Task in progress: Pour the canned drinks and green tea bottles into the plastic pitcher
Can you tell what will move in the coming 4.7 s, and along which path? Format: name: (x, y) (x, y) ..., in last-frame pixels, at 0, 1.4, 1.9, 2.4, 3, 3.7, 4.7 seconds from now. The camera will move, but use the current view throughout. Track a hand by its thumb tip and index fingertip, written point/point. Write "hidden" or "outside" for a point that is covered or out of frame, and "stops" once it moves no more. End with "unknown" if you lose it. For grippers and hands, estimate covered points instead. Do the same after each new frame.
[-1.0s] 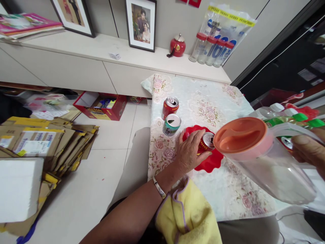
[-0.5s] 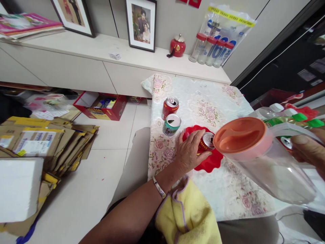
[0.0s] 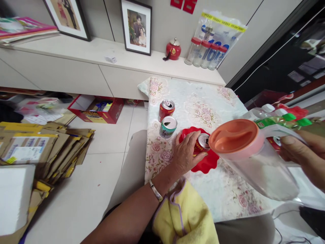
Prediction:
red drink can: (202, 144) (199, 145) (200, 146) (199, 146) (200, 151) (195, 150) (201, 152)
yellow towel: (185, 216) (185, 216) (185, 216) (185, 207) (220, 205) (204, 200) (221, 202)
left hand: (206, 152)/(201, 133) (201, 149)/(198, 133) (202, 150)/(199, 134) (202, 153)/(200, 136) (203, 158)/(202, 140) stops

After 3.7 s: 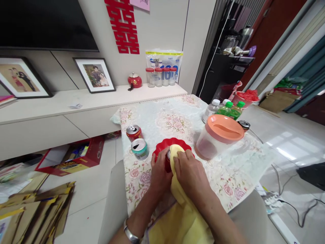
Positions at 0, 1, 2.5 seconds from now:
right hand: (177, 158)/(178, 162) (198, 152)/(193, 147) (181, 154)/(178, 156)

